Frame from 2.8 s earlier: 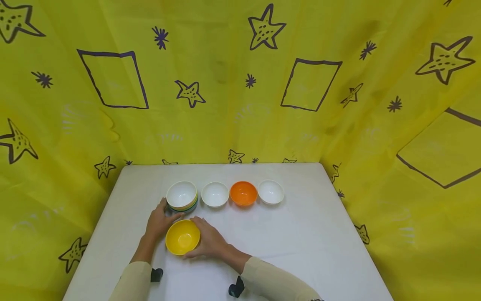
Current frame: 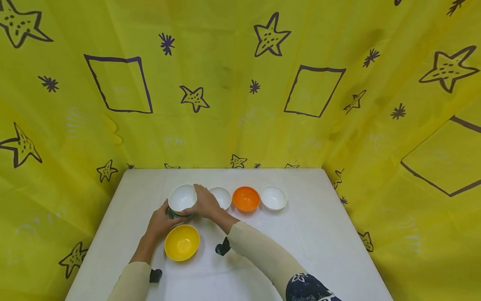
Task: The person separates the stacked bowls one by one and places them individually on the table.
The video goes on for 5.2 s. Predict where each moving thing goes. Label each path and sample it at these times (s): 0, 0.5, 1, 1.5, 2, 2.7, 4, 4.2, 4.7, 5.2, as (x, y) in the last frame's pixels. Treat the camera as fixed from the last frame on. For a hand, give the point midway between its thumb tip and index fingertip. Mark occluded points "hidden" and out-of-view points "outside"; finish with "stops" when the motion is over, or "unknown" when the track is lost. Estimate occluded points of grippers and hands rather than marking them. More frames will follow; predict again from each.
white bowl: (183, 197) (183, 195) (187, 191) (202, 196) (209, 211) (219, 229) stops
right hand: (189, 200) (188, 198) (193, 194) (208, 199) (215, 214) (224, 232) (215, 211) (210, 203) (201, 191) (192, 196)

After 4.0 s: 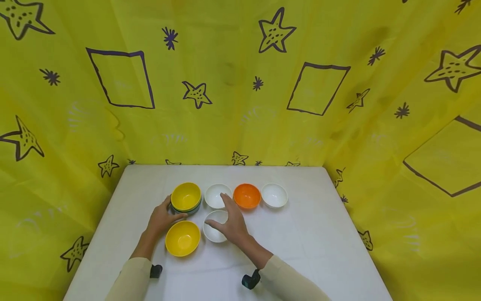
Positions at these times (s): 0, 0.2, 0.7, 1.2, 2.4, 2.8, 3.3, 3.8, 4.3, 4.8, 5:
yellow bowl: (186, 196) (186, 196) (186, 196) (186, 196) (186, 196) (187, 194) (198, 189) (220, 188) (244, 204) (254, 215) (256, 217)
right hand: (217, 208) (212, 200) (202, 188) (194, 193) (189, 201) (191, 196) (201, 191) (223, 189) (248, 206) (258, 216) (259, 219)

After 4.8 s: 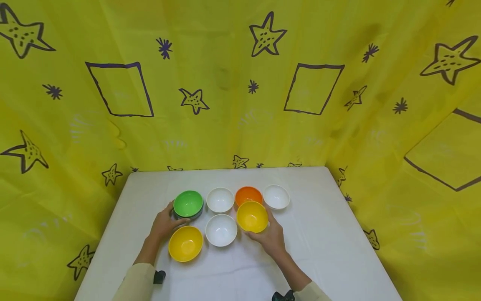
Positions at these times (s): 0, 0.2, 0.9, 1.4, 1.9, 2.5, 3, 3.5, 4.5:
yellow bowl: (253, 217) (255, 219) (255, 229) stops
right hand: (259, 219) (260, 221) (262, 232) (263, 230) (249, 210) (211, 184) (197, 194) (194, 205) (193, 204)

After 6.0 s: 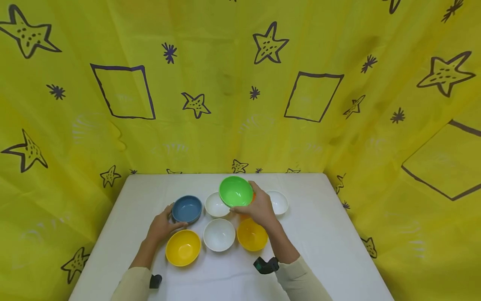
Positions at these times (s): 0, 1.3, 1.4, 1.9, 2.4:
green bowl: (236, 192) (281, 224) (281, 225) (284, 231) (285, 233)
right hand: (241, 195) (287, 229) (287, 230) (288, 236) (290, 236)

